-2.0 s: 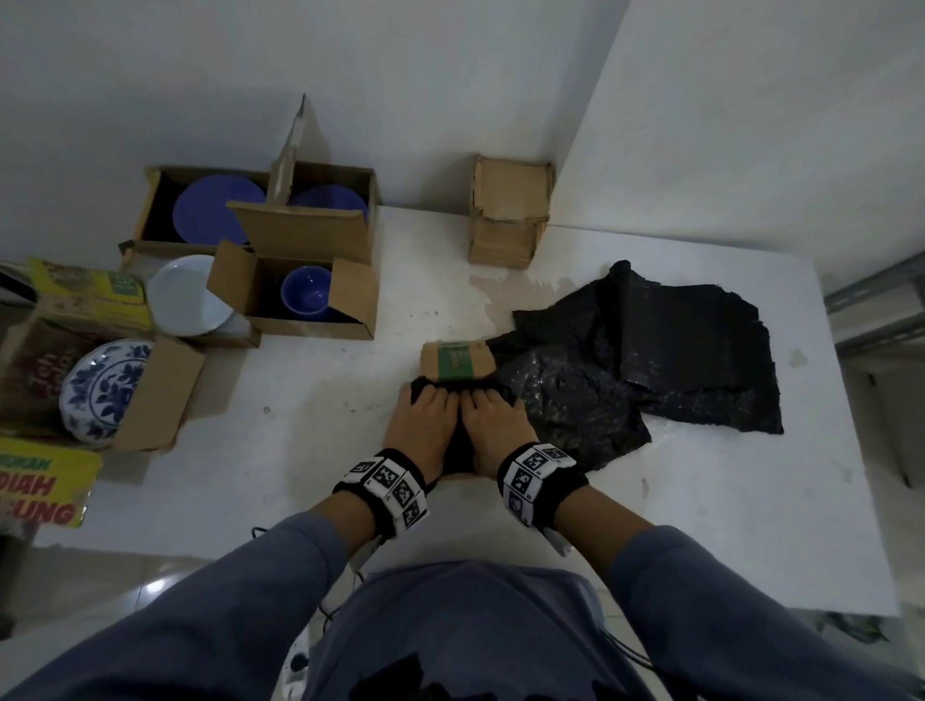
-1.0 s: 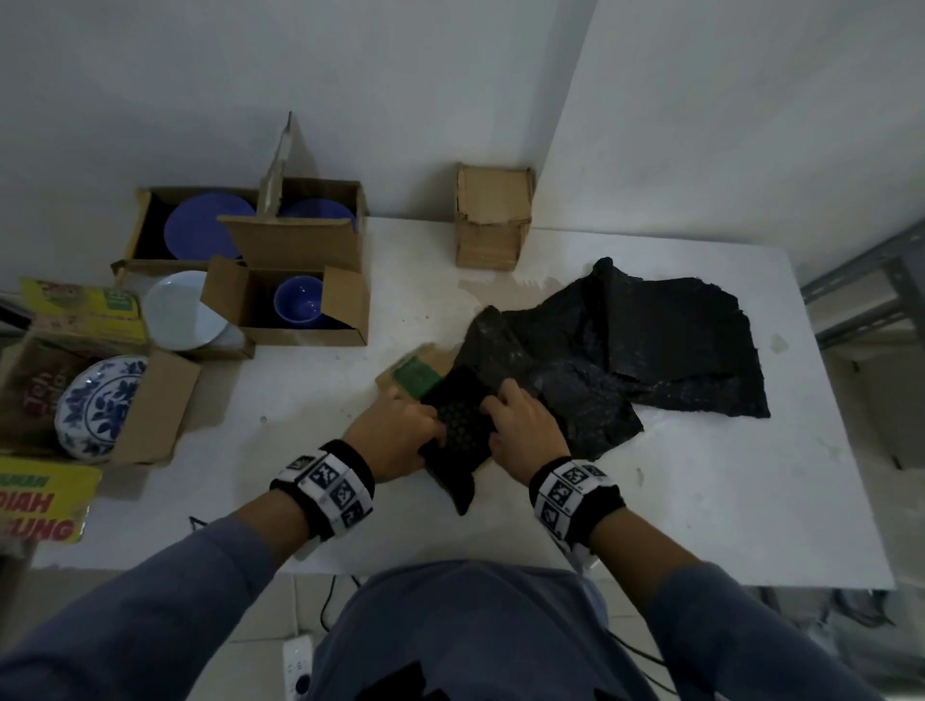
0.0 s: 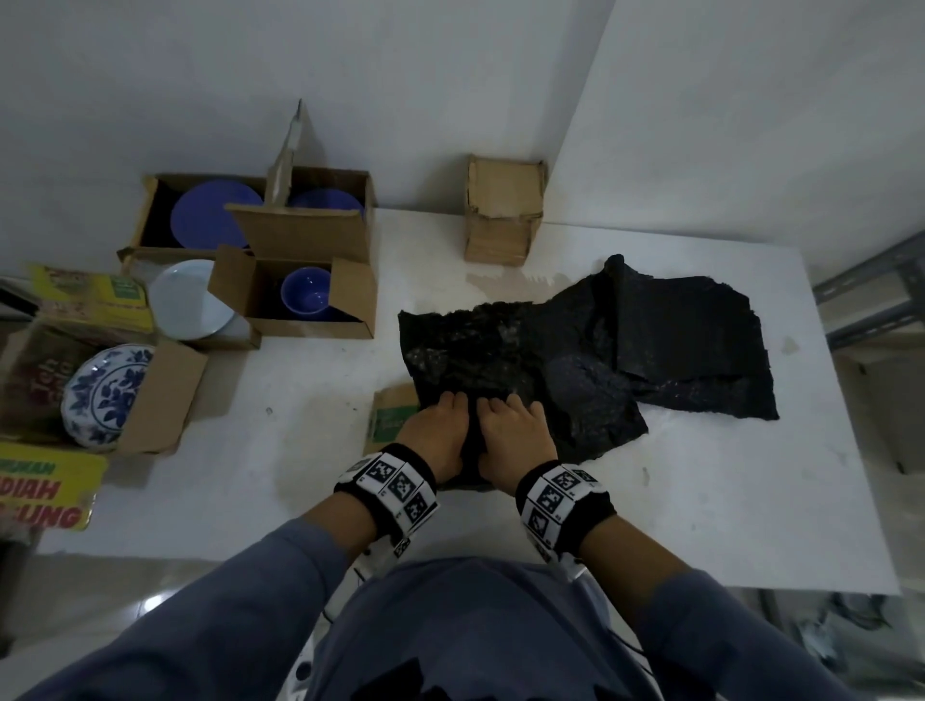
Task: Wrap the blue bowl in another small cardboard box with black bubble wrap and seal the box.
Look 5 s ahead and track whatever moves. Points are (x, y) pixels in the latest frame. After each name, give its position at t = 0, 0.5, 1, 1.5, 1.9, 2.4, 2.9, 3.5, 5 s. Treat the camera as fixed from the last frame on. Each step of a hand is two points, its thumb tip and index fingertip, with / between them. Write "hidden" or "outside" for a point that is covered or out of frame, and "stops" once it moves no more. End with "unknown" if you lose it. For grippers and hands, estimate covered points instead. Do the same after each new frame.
small cardboard box with green tape: (441, 438) (441, 436) (440, 432) (444, 432) (447, 428) (447, 427) stops
black bubble wrap sheet: (468, 370) (468, 373) (469, 387) (467, 389) (472, 405) (473, 414) (476, 416) (471, 410) (473, 427)
left hand: (455, 448)/(463, 402) (458, 441)/(464, 408) (467, 446)/(469, 400) (457, 431)/(460, 414) (465, 422)/(461, 416) (466, 424)/(463, 418) (463, 417)/(459, 418) (464, 420)/(459, 424) (466, 415)/(460, 416)
right hand: (483, 446)/(482, 410) (476, 441)/(477, 409) (471, 446)/(476, 411) (473, 441)/(476, 413) (474, 438)/(479, 420) (470, 441)/(475, 419) (470, 437)/(477, 422) (477, 439)/(480, 428) (480, 432)/(483, 413)

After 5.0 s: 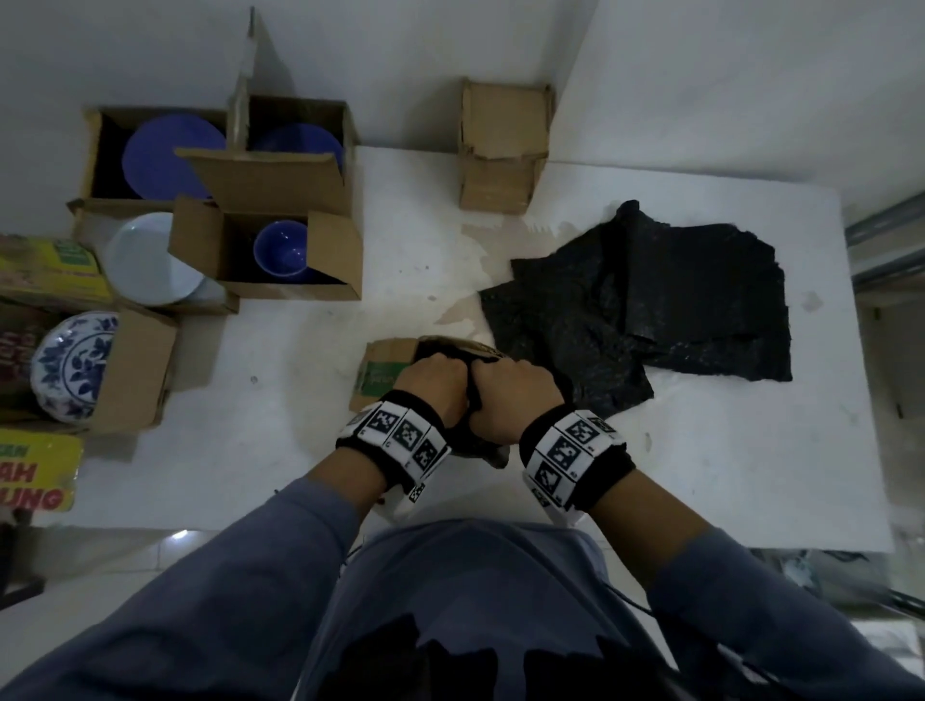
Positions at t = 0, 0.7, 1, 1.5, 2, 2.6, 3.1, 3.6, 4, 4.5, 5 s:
small cardboard box with green tape: (445, 393) (445, 393) (444, 390) (449, 394) (445, 393) (446, 392) (448, 396) (435, 382) (434, 384) (419, 438) (419, 438)
black bubble wrap sheet: (468, 400) (469, 401) (465, 400) (466, 400) (463, 400) (468, 399) (467, 402) (447, 405) (430, 386) (417, 425) (413, 414)
left hand: (462, 388)/(454, 387) (459, 379)/(456, 380) (456, 378)/(458, 369) (451, 383)/(451, 382) (455, 380)/(452, 384) (460, 381)/(456, 380) (453, 408)/(446, 367) (450, 386)/(455, 379) (455, 447)/(469, 434) (366, 448)/(382, 438) (404, 456)/(404, 410)
right hand: (476, 406)/(480, 385) (472, 410)/(471, 375) (465, 404)/(467, 365) (469, 416)/(481, 381) (458, 410)/(464, 376) (457, 408)/(464, 379) (474, 419)/(481, 380) (464, 426)/(475, 412) (478, 383)/(483, 354) (455, 423)/(453, 395) (430, 430)/(427, 408)

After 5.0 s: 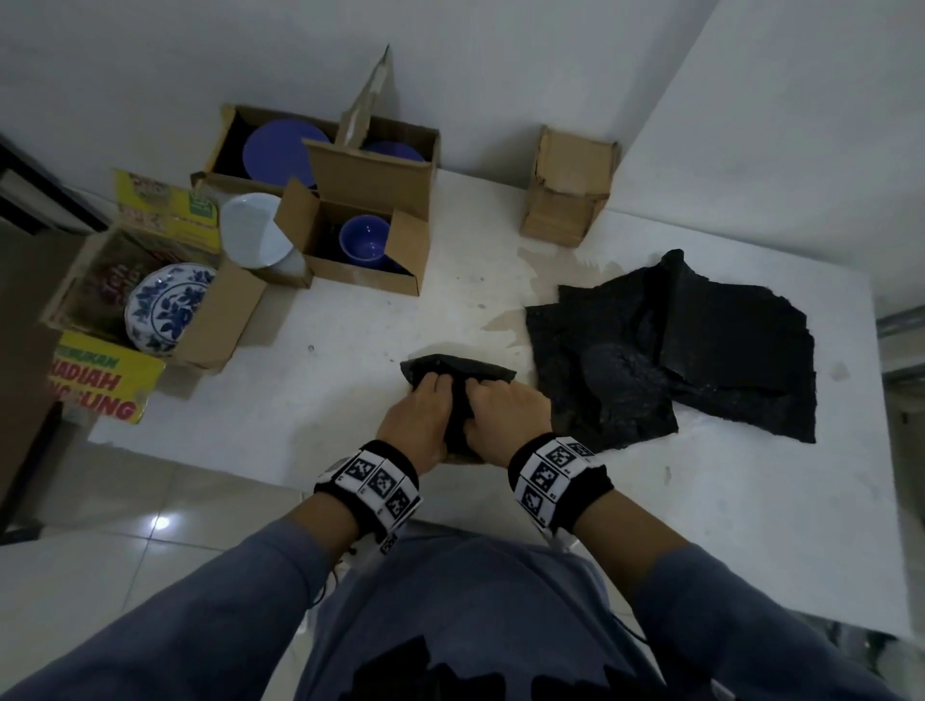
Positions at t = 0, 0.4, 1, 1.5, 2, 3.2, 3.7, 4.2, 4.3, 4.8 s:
black bubble wrap sheet: (457, 396) (458, 383) (460, 376) (462, 370) (463, 376) (461, 389) (460, 394) stops
left hand: (441, 434)/(448, 393) (465, 433)/(452, 382) (451, 433)/(451, 385) (451, 432)/(451, 390) (450, 432)/(453, 391) (445, 423)/(453, 395) (442, 415)/(455, 389) (443, 421)/(452, 387) (439, 417)/(450, 391) (448, 419)/(449, 379)
right hand: (472, 410)/(472, 392) (463, 413)/(470, 391) (464, 413)/(473, 390) (465, 424)/(476, 394) (462, 428)/(476, 401) (452, 428)/(468, 413) (437, 431)/(461, 409) (456, 428)/(474, 402) (452, 429)/(473, 396) (461, 425)/(473, 393)

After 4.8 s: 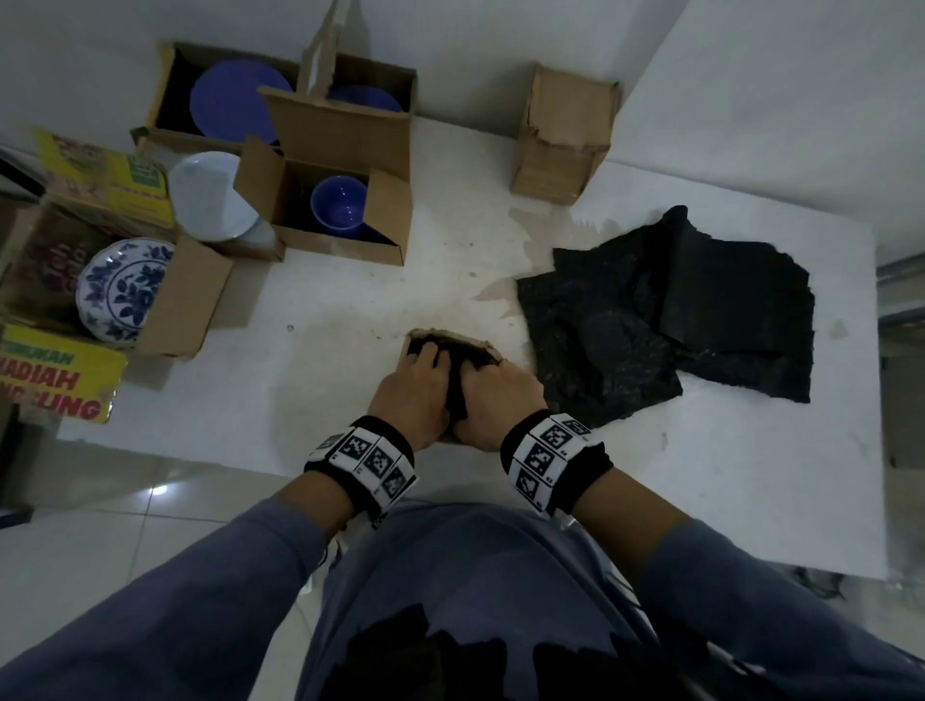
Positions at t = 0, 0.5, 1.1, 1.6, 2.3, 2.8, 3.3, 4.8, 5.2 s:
left hand: (442, 401)/(442, 358) (447, 404)/(444, 355) (431, 402)/(443, 366) (437, 395)/(445, 363) (450, 391)/(440, 360) (446, 394)/(441, 370) (428, 397)/(427, 372) (433, 408)/(437, 345) (433, 413)/(439, 346)
right hand: (456, 407)/(468, 372) (444, 419)/(464, 349) (447, 418)/(469, 375) (456, 406)/(465, 385) (455, 412)/(465, 368) (452, 395)/(449, 360) (426, 425)/(437, 361) (448, 412)/(459, 415) (437, 420)/(461, 352)

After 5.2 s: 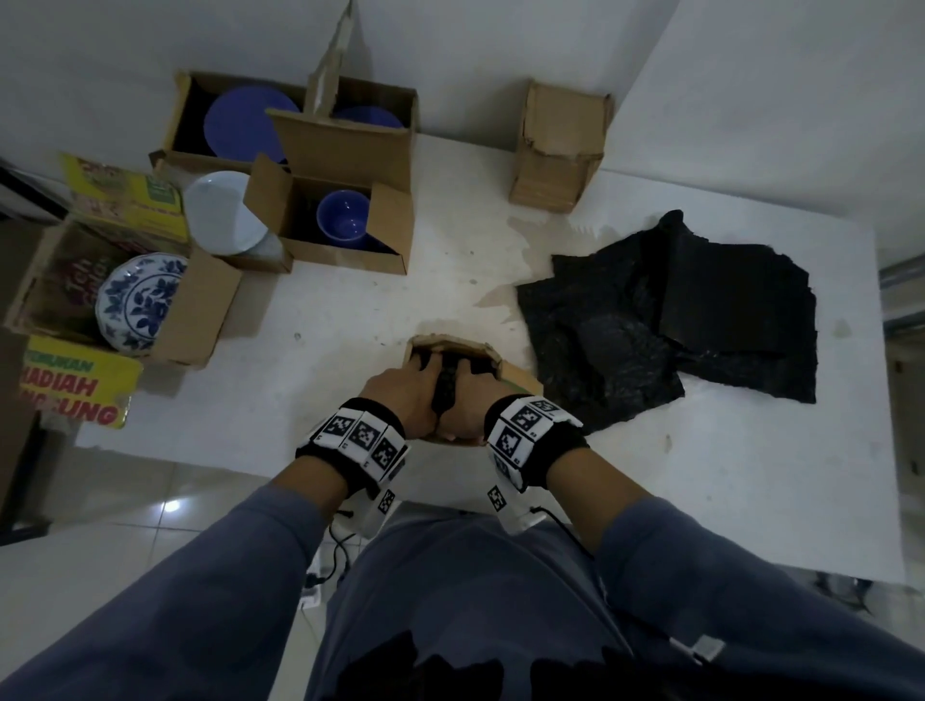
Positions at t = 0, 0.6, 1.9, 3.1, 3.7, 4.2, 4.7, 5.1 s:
small cardboard box with green tape: (455, 389) (456, 390) (454, 397) (464, 396) (441, 410) (427, 406) (429, 400) (428, 399)
left hand: (435, 416)/(441, 350) (431, 416)/(442, 353) (439, 431)/(432, 375) (474, 418)/(447, 370) (402, 418)/(405, 422) (385, 438)/(395, 436) (399, 431)/(382, 436) (399, 430)/(413, 432)
right hand: (440, 422)/(463, 356) (440, 411)/(459, 371) (450, 424)/(470, 417) (522, 385)/(550, 377) (466, 439)/(463, 417) (428, 449)/(432, 397) (413, 451)/(433, 384) (417, 453)/(434, 383)

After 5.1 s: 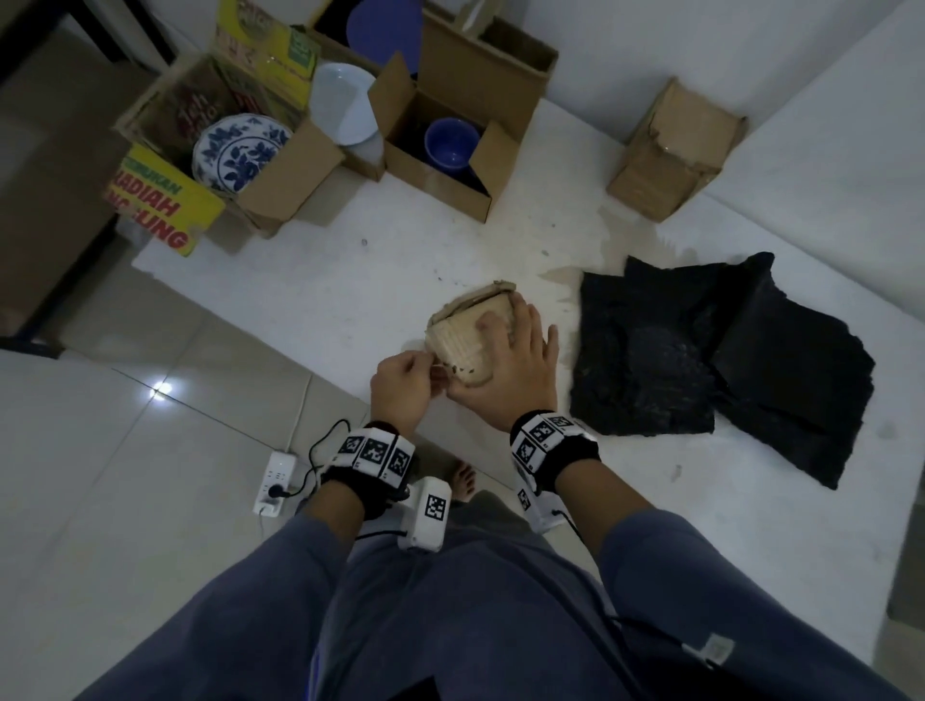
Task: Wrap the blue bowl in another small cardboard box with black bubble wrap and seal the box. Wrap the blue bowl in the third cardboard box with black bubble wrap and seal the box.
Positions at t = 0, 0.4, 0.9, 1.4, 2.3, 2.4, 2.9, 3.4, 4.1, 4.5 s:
small cardboard box with green tape: (474, 334) (511, 308) (562, 217) (598, 118) (606, 116) stops
open cardboard box with small blue bowl: (452, 134) (452, 134) (452, 134) (452, 134) (452, 134) (452, 134) hidden hidden (536, 301) (543, 304)
left hand: (434, 355)/(446, 362) (491, 331)/(483, 341) (544, 254)/(541, 264) (572, 151)/(580, 161) unknown
right hand: (445, 380)/(482, 324) (488, 364)/(512, 306) (543, 270)/(547, 222) (601, 219)/(608, 185) unknown

